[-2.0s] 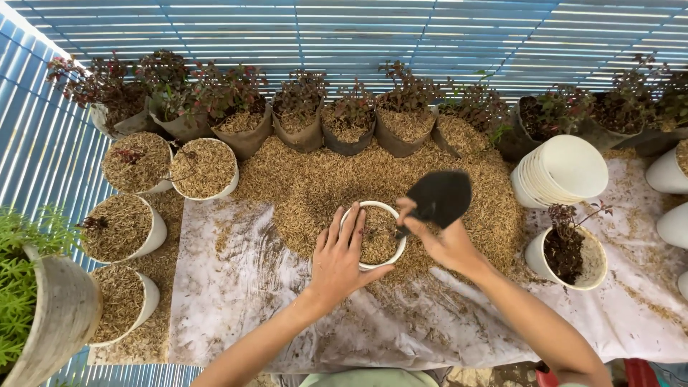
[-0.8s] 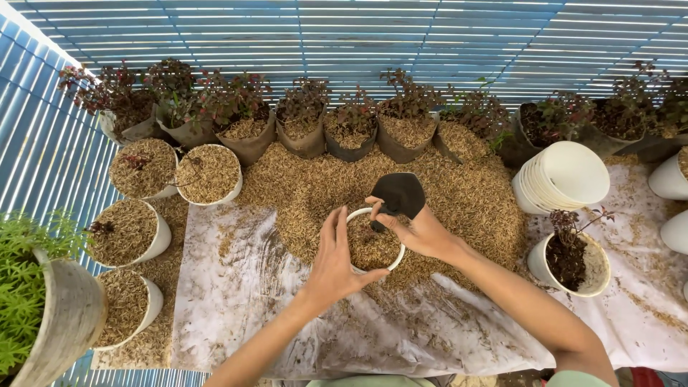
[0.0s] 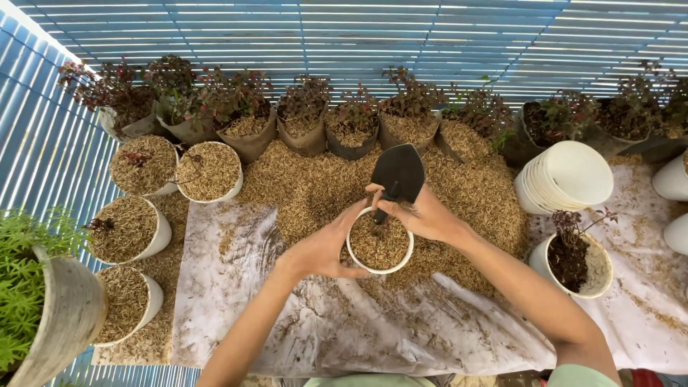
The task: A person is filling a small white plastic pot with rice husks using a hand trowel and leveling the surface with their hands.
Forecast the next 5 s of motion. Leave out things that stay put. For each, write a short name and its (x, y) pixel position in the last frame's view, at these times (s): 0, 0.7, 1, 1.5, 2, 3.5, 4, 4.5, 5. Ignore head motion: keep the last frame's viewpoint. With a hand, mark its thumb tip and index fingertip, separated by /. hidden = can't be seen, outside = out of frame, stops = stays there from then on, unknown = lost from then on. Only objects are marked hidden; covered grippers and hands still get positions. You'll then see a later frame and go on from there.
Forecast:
black hand trowel: (394, 184) (368, 225) (416, 202) (429, 193) (469, 206) (404, 183) (451, 224) (440, 223) (416, 204)
left hand: (375, 277)/(372, 195) (392, 277)/(357, 209) (377, 274)/(356, 222) (388, 297)/(379, 251) (343, 264)/(358, 259) (383, 291)/(365, 211) (387, 274)/(371, 212) (387, 260)/(378, 211) (377, 260)/(369, 203)
right hand: (379, 198)/(368, 195) (352, 239)/(347, 231) (375, 215)/(370, 209) (455, 213)/(442, 198) (476, 215)/(485, 211) (426, 190)/(416, 189) (471, 221)/(466, 223) (460, 215)/(455, 212) (433, 205)/(427, 199)

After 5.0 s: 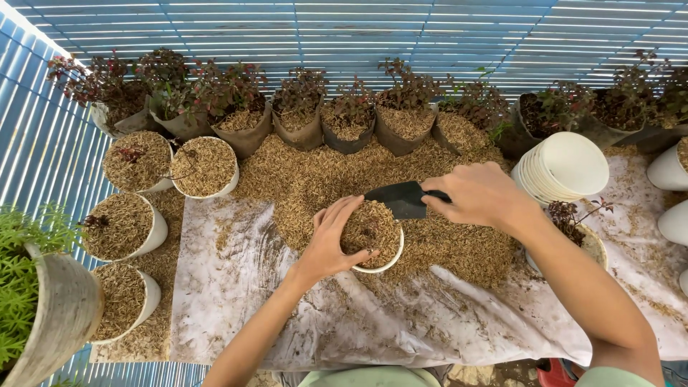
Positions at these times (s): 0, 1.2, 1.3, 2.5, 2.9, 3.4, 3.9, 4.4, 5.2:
black hand trowel: (413, 199) (403, 214) (405, 212) (447, 200) (405, 203) (359, 191) (382, 182) (435, 179) (433, 242)
left hand: (374, 255)/(366, 198) (387, 281)/(343, 201) (386, 281)/(343, 200) (378, 276)/(343, 209) (358, 284)/(344, 217) (359, 287)/(348, 207) (365, 282)/(353, 208) (380, 270)/(346, 200) (376, 259)/(368, 204)
right hand: (430, 199)/(424, 193) (417, 228)/(403, 213) (415, 229)/(401, 215) (455, 207)/(458, 204) (409, 209)/(411, 208) (367, 203)/(369, 203) (396, 186)/(393, 192) (452, 184)/(453, 195) (453, 242)/(482, 253)

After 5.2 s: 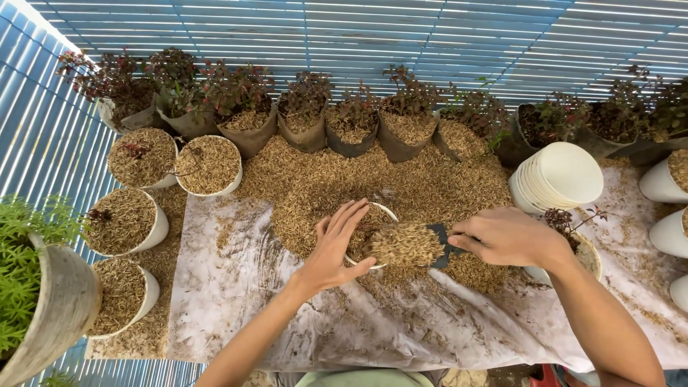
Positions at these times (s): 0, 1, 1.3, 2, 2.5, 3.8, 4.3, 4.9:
black hand trowel: (432, 244) (428, 214) (426, 208) (406, 217) (400, 218) (416, 204) (459, 205) (389, 204)
left hand: (377, 258)/(370, 205) (385, 260)/(369, 200) (386, 255)/(375, 197) (389, 282)/(364, 199) (391, 274)/(359, 197) (359, 285)/(355, 200) (359, 286)/(355, 203) (377, 290)/(350, 209)
right hand: (452, 244)/(480, 255) (452, 212)/(446, 202) (447, 213)/(444, 209) (430, 237)/(422, 231) (416, 239)/(411, 231) (426, 227)/(422, 220) (465, 218)/(479, 214) (386, 221)/(396, 221)

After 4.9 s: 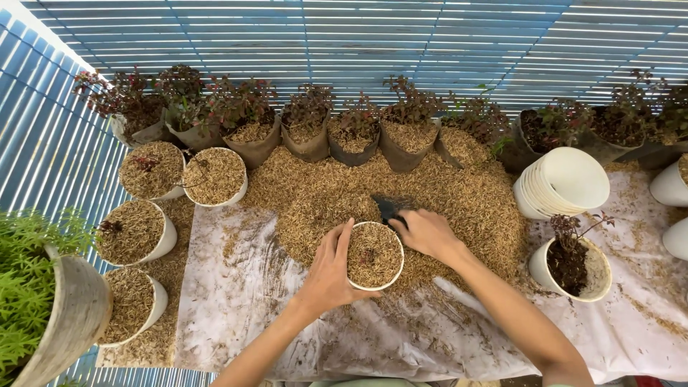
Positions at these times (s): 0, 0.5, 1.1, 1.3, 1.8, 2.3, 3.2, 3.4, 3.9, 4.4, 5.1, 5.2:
white plastic pot with rice husks and seedling: (371, 256) (371, 255) (376, 243) stops
black hand trowel: (391, 212) (376, 203) (421, 193) (435, 196) (439, 206) (462, 230) (401, 194) (417, 198) (447, 248) (453, 250) (422, 213) (425, 214)
left hand: (380, 298)/(352, 217) (373, 296)/(354, 218) (362, 283)/(362, 207) (345, 274)/(359, 201) (372, 241)/(386, 205) (370, 254)/(372, 215) (357, 231)/(369, 196) (366, 251)/(368, 208) (370, 262)/(363, 217) (373, 266)/(368, 213) (367, 263)/(359, 205) (375, 275)/(362, 203)
right hand: (389, 229)/(399, 229) (380, 211)/(387, 224) (433, 197)/(433, 206) (450, 198)/(449, 207) (447, 203)/(450, 209) (474, 235)/(495, 250) (416, 192)/(419, 194) (438, 196)/(443, 195) (475, 250)/(492, 263) (477, 250)/(497, 262) (430, 218)/(432, 206) (415, 234)/(402, 195)

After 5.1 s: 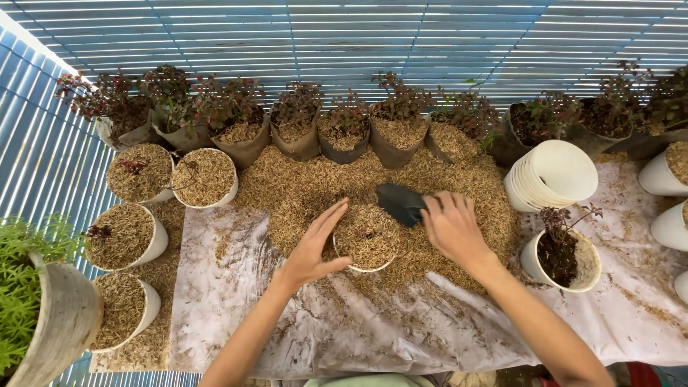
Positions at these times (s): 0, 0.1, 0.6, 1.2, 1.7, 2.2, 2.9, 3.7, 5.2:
black hand trowel: (413, 210) (415, 211) (415, 211) (415, 211) (415, 211) (415, 211) (415, 211) (421, 203) (407, 222)
left hand: (359, 262)/(351, 204) (367, 273)/(353, 201) (369, 273)/(357, 207) (364, 266)/(353, 202) (367, 268)/(350, 205) (371, 271)/(349, 211) (378, 274)/(347, 220) (383, 275)/(340, 214) (366, 274)/(349, 193)
right hand: (422, 214)/(425, 202) (408, 231)/(393, 192) (369, 274)/(362, 210) (376, 262)/(375, 198) (376, 258)/(378, 198) (381, 257)/(380, 203) (378, 267)/(351, 210) (433, 222)/(439, 210) (426, 239)/(418, 224)

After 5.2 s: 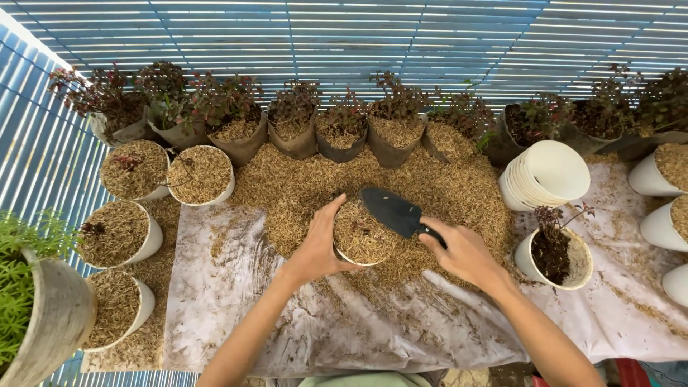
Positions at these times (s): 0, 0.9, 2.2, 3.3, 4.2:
left hand: (363, 271)/(347, 191) (371, 261)/(337, 201) (362, 264)/(340, 198) (371, 260)/(340, 200) (385, 252)/(345, 207)
right hand: (422, 237)/(414, 222) (421, 252)/(416, 243) (423, 248)/(421, 237) (420, 262)/(420, 252) (419, 244)/(420, 231)

